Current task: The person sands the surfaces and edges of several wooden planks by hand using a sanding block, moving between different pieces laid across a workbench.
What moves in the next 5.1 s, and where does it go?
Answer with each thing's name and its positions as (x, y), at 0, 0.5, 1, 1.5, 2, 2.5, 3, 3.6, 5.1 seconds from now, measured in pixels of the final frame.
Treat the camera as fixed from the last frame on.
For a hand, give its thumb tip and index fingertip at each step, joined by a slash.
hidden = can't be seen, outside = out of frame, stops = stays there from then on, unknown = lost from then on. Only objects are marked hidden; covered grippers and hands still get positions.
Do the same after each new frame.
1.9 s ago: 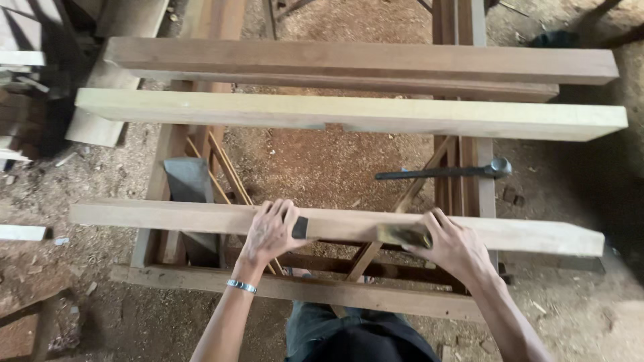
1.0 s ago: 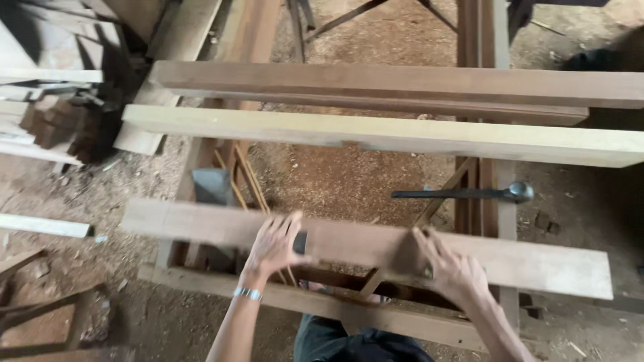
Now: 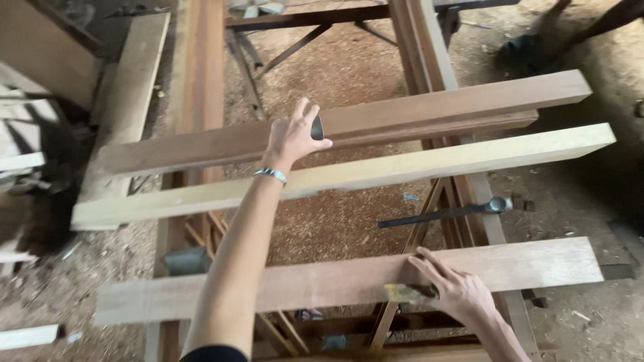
brown wooden plank: (352, 120) (354, 130) (331, 162) (324, 262) (389, 344) (357, 344) (366, 346) (348, 332) (348, 332)
dark sanding block: (316, 129) (321, 137) (302, 172) (272, 300) outside (341, 352) outside outside outside
putty knife with yellow-black handle: (421, 293) (422, 295) (424, 292) outside outside outside outside (437, 316) outside
left hand: (327, 146)/(315, 108) (329, 155)/(311, 120) (315, 192)/(302, 143) (278, 289)/(307, 290) outside/(335, 328) outside/(341, 322) outside/(327, 342) outside outside
right hand: (419, 297)/(411, 251) (416, 310)/(414, 253) (427, 307)/(432, 269) (514, 342)/(510, 344) (464, 354)/(474, 357) outside (456, 361)/outside (420, 327)/(423, 335) outside

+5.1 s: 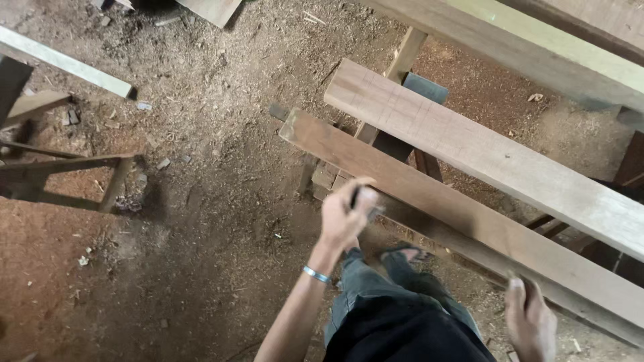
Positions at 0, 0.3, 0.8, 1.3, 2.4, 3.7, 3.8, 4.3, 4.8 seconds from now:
brown wooden plank: (513, 241) (513, 241) (513, 241) (513, 241) (513, 241) (524, 268) (526, 271) (538, 272) (542, 270)
dark sanding block: (362, 201) (302, 169) (296, 156) (310, 186) (542, 293) outside outside outside outside
putty knife with yellow-black handle: (521, 286) (439, 205) (384, 159) (418, 203) (567, 209) stops
left hand: (377, 194)/(371, 178) (278, 143)/(261, 134) (279, 124)/(272, 112) (291, 156)/(283, 144) (559, 262)/(549, 253) (557, 305)/(546, 255) (569, 313)/(545, 261) (593, 300)/(550, 261) (566, 295)/(555, 249)
right hand: (518, 279)/(518, 274) (468, 240)/(448, 214) (403, 178)/(375, 158) (425, 226)/(430, 197) (580, 287)/(600, 244) outside outside outside outside

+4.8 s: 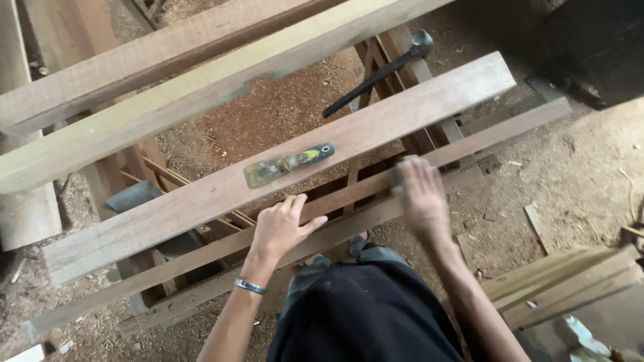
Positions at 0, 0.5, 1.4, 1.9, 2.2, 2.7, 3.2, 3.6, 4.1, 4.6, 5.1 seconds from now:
brown wooden plank: (330, 203) (320, 208) (315, 216) (313, 218) (310, 218) (312, 219) (313, 218) (308, 221) (300, 224) (287, 234) (285, 241)
dark sanding block: (404, 179) (418, 171) (440, 140) (440, 154) (474, 146) (396, 168) (423, 162) (392, 174) (362, 192) (345, 207) (343, 215)
left hand: (325, 221)/(301, 197) (322, 222)/(296, 203) (323, 227)/(296, 209) (320, 228)/(293, 213) (318, 229)/(292, 211) (319, 231)/(292, 214) (318, 231)/(292, 213) (316, 230)/(289, 214) (312, 230)/(287, 211) (306, 239)/(295, 216) (310, 235)/(301, 218)
right hand: (405, 189)/(389, 163) (419, 169)/(414, 156) (427, 153)/(428, 135) (450, 153)/(448, 155) (456, 131)/(458, 141) (412, 165)/(405, 164) (438, 150)/(440, 139) (392, 183)/(384, 167) (357, 199)/(353, 178) (336, 229)/(334, 207) (341, 228)/(337, 199)

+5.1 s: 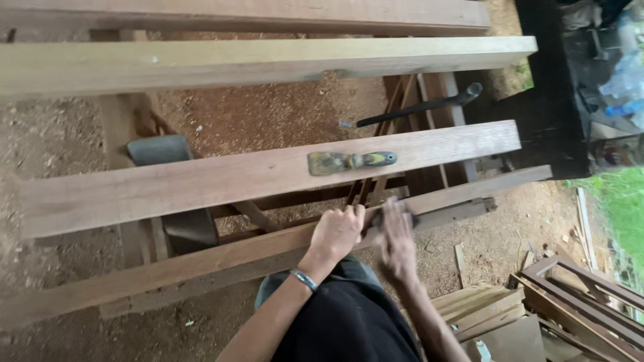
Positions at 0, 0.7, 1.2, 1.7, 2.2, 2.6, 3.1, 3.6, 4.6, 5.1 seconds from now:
brown wooden plank: (327, 230) (335, 229) (355, 221) (378, 215) (387, 211) (391, 212) (390, 212) (375, 213) (382, 210) (388, 210)
dark sanding block: (396, 218) (422, 207) (427, 203) (465, 196) (459, 203) (465, 210) (439, 202) (429, 212) (417, 201) (432, 214)
left hand: (358, 230)/(353, 211) (367, 233)/(359, 211) (376, 229)/(362, 203) (401, 228)/(376, 201) (413, 223)/(387, 202) (413, 225)/(384, 202) (459, 240)/(464, 207) (426, 238)/(428, 208) (432, 222)/(436, 199) (449, 227)/(446, 202)
right hand: (389, 230)/(395, 203) (405, 217)/(413, 194) (420, 213)/(426, 187) (452, 204)/(455, 182) (451, 228)/(453, 199) (451, 230)/(458, 202) (430, 225)/(429, 215) (444, 231)/(435, 214) (450, 174)/(447, 179) (450, 177)/(443, 182)

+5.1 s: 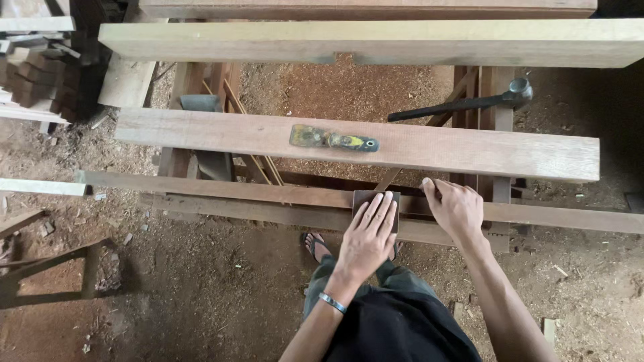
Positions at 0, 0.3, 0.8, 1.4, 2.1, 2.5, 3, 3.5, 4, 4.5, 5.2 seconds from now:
brown wooden plank: (347, 199) (356, 201) (356, 201) (356, 201) (332, 198) (320, 201) (317, 200) (309, 201) (318, 202) stops
dark sanding block: (375, 209) (334, 194) (314, 195) (330, 191) (355, 196) (350, 200) (351, 203) (330, 200) (362, 205) (357, 209) (355, 204)
left hand: (395, 231)/(394, 201) (309, 196)/(320, 179) (284, 204)/(309, 178) (329, 202)/(331, 188) (376, 207)/(365, 184) (367, 216)/(363, 188) (380, 227)/(368, 194) (364, 216)/(346, 185) (383, 229)/(381, 204) (382, 231)/(377, 207) (380, 219)/(371, 197)
right hand: (426, 181)/(428, 188) (421, 185)/(422, 178) (347, 230)/(344, 226) (418, 191)/(413, 184) (424, 178)/(430, 184) (419, 184)/(425, 190) (418, 182)/(426, 187) (418, 184)/(426, 190) (418, 186)/(427, 195) (415, 191)/(429, 208) (412, 191)/(436, 217)

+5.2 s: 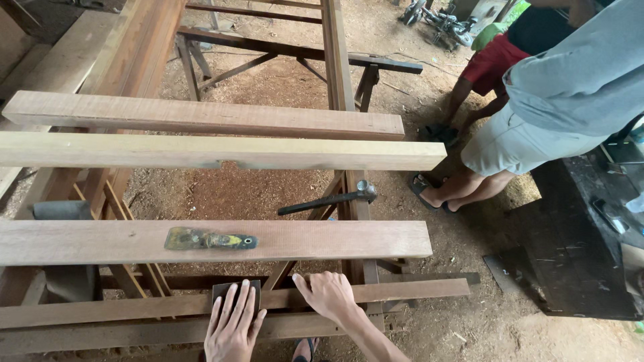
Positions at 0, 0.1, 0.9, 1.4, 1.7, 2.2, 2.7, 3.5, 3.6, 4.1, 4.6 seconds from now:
brown wooden plank: (199, 305) (201, 304) (203, 303) (201, 304) (207, 296) (239, 292) (239, 288) (245, 287) stops
dark sanding block: (236, 297) (238, 296) (238, 297) (232, 297) (232, 292) (203, 291) (186, 287) (158, 288) (216, 282) (208, 284) (131, 286)
left hand: (264, 309)/(253, 288) (264, 310)/(253, 288) (264, 313)/(253, 288) (254, 312)/(245, 289) (256, 306)/(249, 282) (236, 286)/(222, 273) (227, 287)/(214, 272) (197, 284)/(177, 268) (247, 299)/(239, 281) (227, 304)/(230, 300) (165, 301)/(155, 279)
right hand: (296, 277)/(320, 299) (296, 277)/(320, 299) (296, 277)/(317, 296) (295, 277)/(315, 296) (293, 274)/(308, 286) (302, 269)/(314, 273) (305, 264)/(322, 282) (304, 263)/(321, 282) (304, 263)/(322, 282) (305, 261)/(322, 276) (304, 263)/(318, 257)

